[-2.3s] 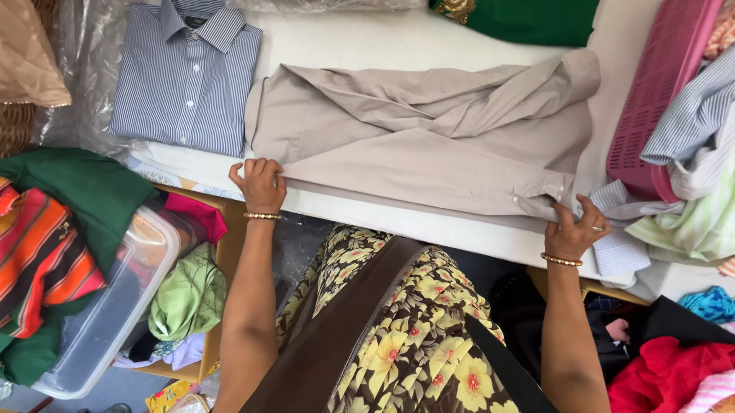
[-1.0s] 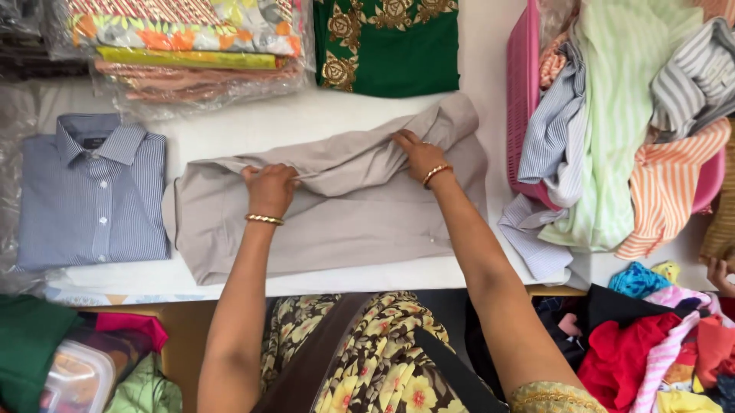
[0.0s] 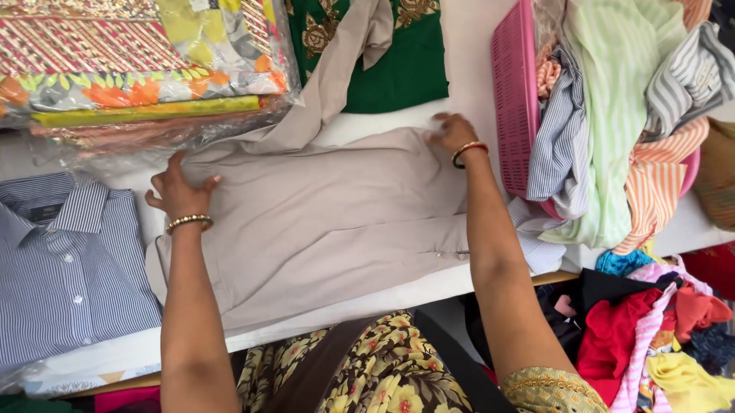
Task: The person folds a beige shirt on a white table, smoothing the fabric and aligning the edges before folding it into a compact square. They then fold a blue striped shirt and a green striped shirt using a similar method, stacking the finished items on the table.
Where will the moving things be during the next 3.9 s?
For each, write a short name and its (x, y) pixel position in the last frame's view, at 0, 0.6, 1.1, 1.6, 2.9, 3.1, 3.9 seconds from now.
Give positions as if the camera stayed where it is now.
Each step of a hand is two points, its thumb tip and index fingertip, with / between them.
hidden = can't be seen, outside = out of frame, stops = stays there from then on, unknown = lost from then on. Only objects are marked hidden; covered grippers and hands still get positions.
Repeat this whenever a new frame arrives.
beige button-up shirt: (322, 224) (325, 223) (330, 220) (333, 246) (324, 224) (319, 228) (316, 230)
left hand: (217, 180)/(184, 157) (187, 184)/(179, 179) (195, 174)/(187, 168) (193, 257)/(187, 245) (236, 180)/(231, 165) (301, 162)/(280, 136) (241, 259)/(234, 233)
right hand: (431, 148)/(427, 125) (446, 129)/(454, 122) (467, 122)/(458, 111) (481, 193)/(479, 190) (442, 145)/(448, 126) (366, 170)/(368, 147) (365, 135)/(358, 122)

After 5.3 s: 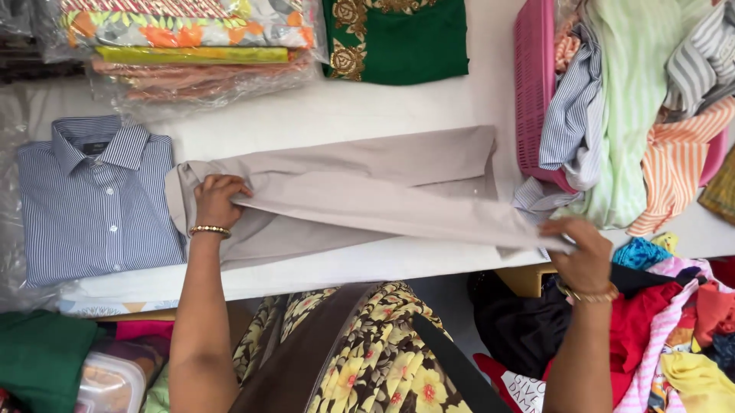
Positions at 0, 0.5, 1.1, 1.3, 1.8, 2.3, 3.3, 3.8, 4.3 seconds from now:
beige button-up shirt: (339, 195) (349, 194) (347, 194) (352, 191) (347, 189) (352, 176) (347, 190) (351, 189) (361, 185)
left hand: (242, 206)/(248, 194) (236, 201)/(242, 194) (231, 208)/(234, 192) (221, 199)/(225, 182) (194, 179)/(187, 149) (178, 149)/(179, 140) (215, 152)/(216, 156) (214, 147)/(217, 154) (209, 143)/(210, 145)
right hand: (549, 243)/(546, 231) (551, 257)/(558, 249) (477, 158)/(500, 138) (510, 144)/(516, 140) (481, 125)/(474, 112) (499, 113)/(497, 116) (497, 124)/(509, 119) (507, 127)/(516, 115) (515, 119)/(527, 108)

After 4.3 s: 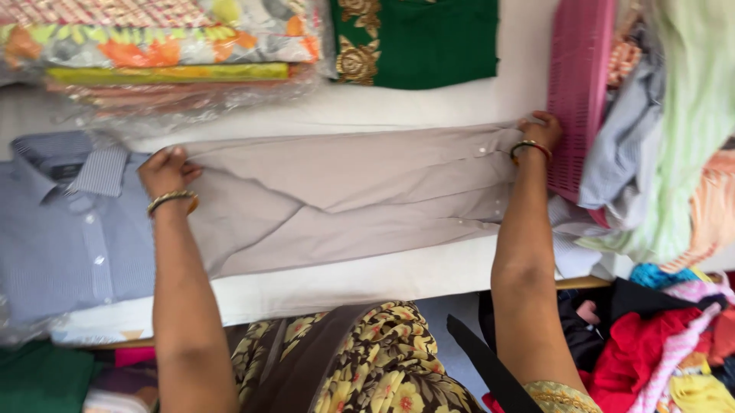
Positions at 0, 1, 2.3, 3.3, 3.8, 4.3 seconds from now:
beige button-up shirt: (350, 195) (346, 192) (314, 193) (337, 179) (343, 174) (338, 181)
left hand: (181, 149)/(182, 151) (176, 213)/(175, 206) (286, 231)/(279, 223) (231, 244)/(210, 220) (198, 241)/(188, 240) (344, 239)/(353, 213)
right hand: (521, 124)/(535, 113) (436, 195)/(442, 181) (469, 205)/(498, 181) (487, 213)/(510, 175) (496, 207)/(505, 193) (366, 232)/(362, 206)

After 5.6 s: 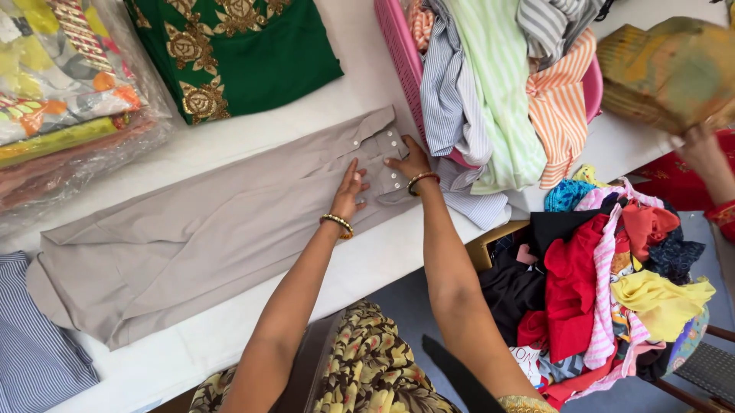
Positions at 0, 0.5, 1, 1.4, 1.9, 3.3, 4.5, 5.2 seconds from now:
beige button-up shirt: (230, 224) (214, 226) (219, 229) (219, 229) (222, 222) (225, 216) (215, 229) (210, 231)
left hand: (358, 171)/(355, 159) (339, 164)/(346, 152) (345, 189)/(328, 166) (351, 208)/(352, 173) (326, 185)/(308, 167) (313, 171)/(307, 161) (332, 178)/(297, 157) (316, 198)/(304, 171)
right hand: (383, 163)/(395, 141) (376, 174)/(376, 146) (405, 172)/(415, 154) (390, 189)/(397, 172) (352, 214)/(350, 201) (345, 195)/(334, 176) (370, 219)/(355, 198) (352, 198)/(343, 179)

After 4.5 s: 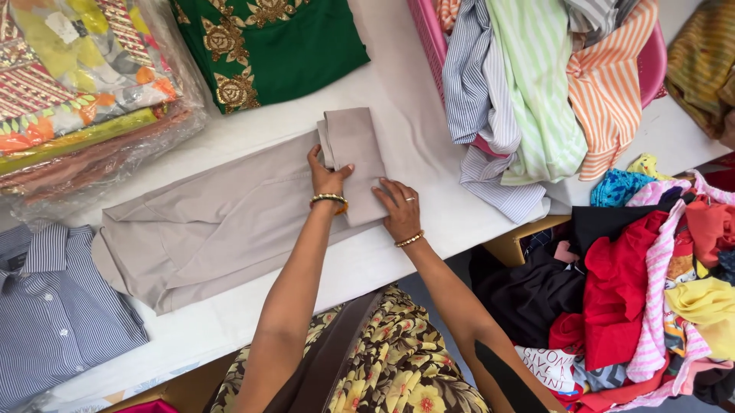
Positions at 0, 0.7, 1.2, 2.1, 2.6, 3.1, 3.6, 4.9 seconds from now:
left hand: (355, 167)/(322, 146) (339, 186)/(327, 159) (347, 183)/(338, 176) (335, 195)/(313, 170) (355, 192)/(350, 163) (342, 182)/(307, 168) (366, 175)/(346, 162) (363, 193)/(359, 167)
right hand: (391, 209)/(375, 187) (371, 186)/(363, 168) (355, 172)/(357, 167) (347, 185)/(349, 159) (366, 187)/(362, 163) (360, 177)/(367, 153) (364, 178)/(354, 157) (370, 179)/(367, 157)

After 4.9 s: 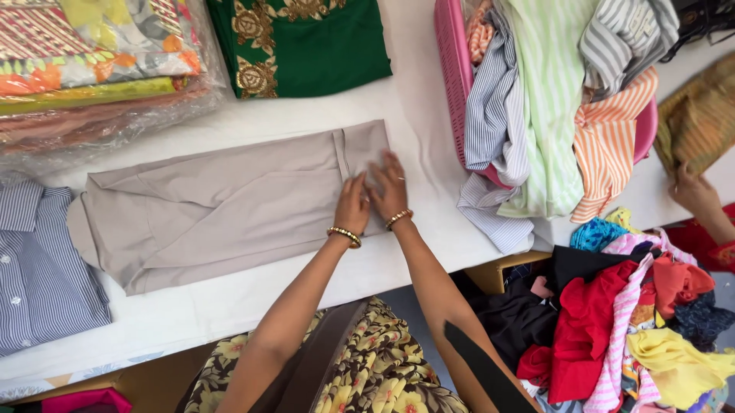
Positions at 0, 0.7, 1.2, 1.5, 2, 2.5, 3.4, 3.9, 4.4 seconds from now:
beige button-up shirt: (235, 206) (225, 211) (223, 220) (212, 213) (182, 218) (171, 215) (251, 205) (256, 188) (255, 200)
left hand: (360, 197)/(362, 171) (295, 194)/(290, 184) (258, 212)/(238, 196) (261, 227)/(222, 212) (149, 265)/(136, 265) (143, 259)/(132, 256) (240, 291)/(253, 279) (189, 196)/(174, 185) (198, 190)/(149, 171)
right hand: (370, 185)/(371, 162) (302, 221)/(278, 190) (255, 170)/(248, 176) (225, 173)/(217, 170) (110, 171)/(104, 182) (107, 179)/(84, 171) (337, 237)/(326, 240) (298, 142)/(301, 124) (284, 130)/(287, 107)

